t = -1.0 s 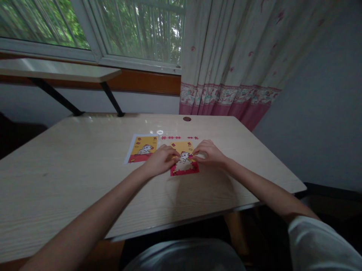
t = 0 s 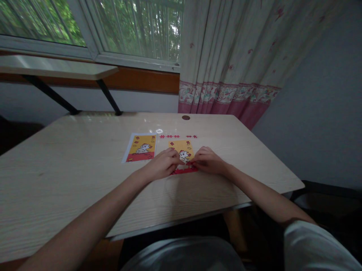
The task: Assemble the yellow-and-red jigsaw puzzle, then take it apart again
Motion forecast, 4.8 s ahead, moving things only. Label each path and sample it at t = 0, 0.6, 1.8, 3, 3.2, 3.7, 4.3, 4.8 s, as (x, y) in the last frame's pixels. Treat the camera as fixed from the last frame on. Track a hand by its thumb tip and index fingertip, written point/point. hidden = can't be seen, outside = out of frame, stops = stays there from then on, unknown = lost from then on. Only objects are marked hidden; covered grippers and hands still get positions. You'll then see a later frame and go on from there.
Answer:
red-and-yellow jigsaw piece: (187, 163) (188, 162) (193, 159) (191, 161) (191, 162) (192, 161) (192, 161) (182, 156)
left hand: (176, 164)/(186, 165) (178, 165)/(188, 166) (168, 155)/(173, 157) (188, 165)/(185, 162) (187, 164)/(184, 163) (186, 164)/(185, 165) (183, 151)/(182, 154) (172, 154)/(173, 158)
right hand: (195, 165)/(191, 163) (194, 166)/(191, 163) (196, 161)/(195, 160) (195, 164)/(194, 163) (195, 164)/(194, 163) (195, 164)/(194, 163) (195, 164)/(194, 163) (184, 159)/(183, 158)

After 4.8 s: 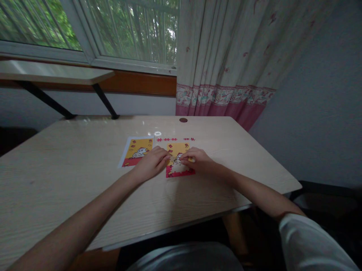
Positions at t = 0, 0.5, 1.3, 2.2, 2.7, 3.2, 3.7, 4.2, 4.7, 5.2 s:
red-and-yellow jigsaw piece: (180, 159) (176, 159) (176, 159) (176, 167) (175, 167) stops
left hand: (170, 158)/(171, 161) (174, 157)/(173, 165) (173, 161)/(173, 164) (166, 165)/(168, 161) (166, 169)/(172, 170) (167, 170)/(176, 170) (167, 170)/(178, 171) (166, 169)/(176, 168) (167, 165)/(170, 158) (167, 165)/(170, 158)
right hand: (182, 163)/(180, 161) (181, 161)/(180, 161) (180, 164)/(178, 158) (179, 169)/(179, 164) (179, 168)/(178, 166) (180, 170)/(177, 169) (192, 166)/(187, 155) (192, 167)/(186, 158) (189, 165)/(184, 154) (179, 157)/(175, 152)

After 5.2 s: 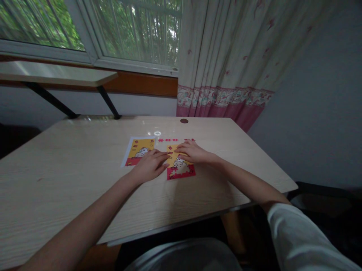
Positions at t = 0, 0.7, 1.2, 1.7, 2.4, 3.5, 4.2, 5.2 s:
small red jigsaw piece: (193, 140) (193, 140) (193, 143) (185, 146) (185, 159) (187, 166) stops
left hand: (168, 165)/(171, 158) (168, 164)/(171, 158) (167, 164)/(171, 158) (171, 162)/(174, 162) (179, 162)/(180, 164) (174, 168)/(183, 167) (175, 169)/(184, 168) (169, 161)/(171, 157)
right hand: (179, 157)/(175, 152) (194, 142)/(195, 141) (194, 144)/(195, 143) (185, 151)/(182, 149) (188, 160)/(186, 157) (189, 169)/(188, 165) (190, 169)/(189, 168) (191, 172)/(187, 170)

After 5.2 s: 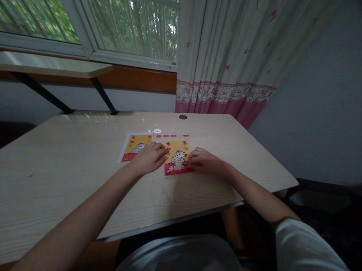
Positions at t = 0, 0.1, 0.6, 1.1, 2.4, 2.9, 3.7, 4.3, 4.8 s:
narrow red jigsaw piece: (186, 135) (186, 135) (186, 135) (190, 140) (180, 150) (183, 155) (178, 164) stops
left hand: (167, 157)/(169, 153) (167, 157)/(169, 153) (167, 157)/(169, 153) (167, 156)/(169, 153) (176, 155)/(177, 150) (168, 153)/(174, 149) (167, 164)/(176, 167) (166, 163)/(176, 165) (166, 161)/(168, 152)
right hand: (190, 168)/(186, 167) (189, 166)/(186, 167) (188, 136)/(188, 135) (193, 141)/(193, 140) (184, 153)/(184, 152) (185, 156)/(185, 155) (184, 163)/(184, 163) (185, 165)/(184, 164) (189, 157)/(187, 149)

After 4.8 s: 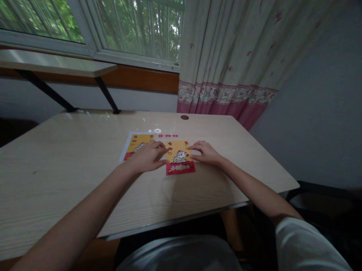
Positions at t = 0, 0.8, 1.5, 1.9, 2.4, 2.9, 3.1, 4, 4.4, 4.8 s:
red jigsaw piece: (175, 135) (175, 135) (175, 135) (175, 134) (184, 134) (181, 151) (180, 153) (180, 165) (179, 166) (177, 167)
left hand: (167, 161)/(169, 151) (170, 166)/(169, 151) (169, 165)/(169, 152) (169, 166)/(170, 151) (171, 156)/(169, 150) (178, 155)/(179, 156) (177, 153)/(178, 155) (170, 156)/(171, 147) (169, 163)/(169, 150) (172, 166)/(170, 150)

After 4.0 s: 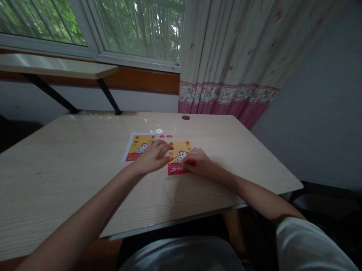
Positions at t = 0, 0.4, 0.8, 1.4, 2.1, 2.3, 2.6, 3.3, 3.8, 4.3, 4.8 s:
red jigsaw piece: (169, 136) (169, 136) (169, 136) (169, 136) (169, 136) (169, 136) (173, 138) (187, 154) (184, 152) (188, 157) (189, 163)
left hand: (172, 157)/(172, 148) (170, 163)/(171, 150) (173, 166)/(171, 151) (173, 167)/(171, 151) (173, 166)/(171, 150) (173, 166)/(171, 150) (173, 166)/(171, 151) (185, 159)/(186, 154) (182, 154)/(181, 151) (182, 157)/(182, 152) (175, 168)/(187, 170)
right hand: (183, 165)/(184, 164) (182, 167)/(183, 167) (182, 167)/(183, 168) (182, 172)/(182, 170) (176, 137)/(174, 137) (170, 138)/(170, 136) (176, 139)/(174, 138) (189, 157)/(188, 154) (191, 152)/(191, 151) (191, 158)/(191, 157) (193, 166)/(193, 165)

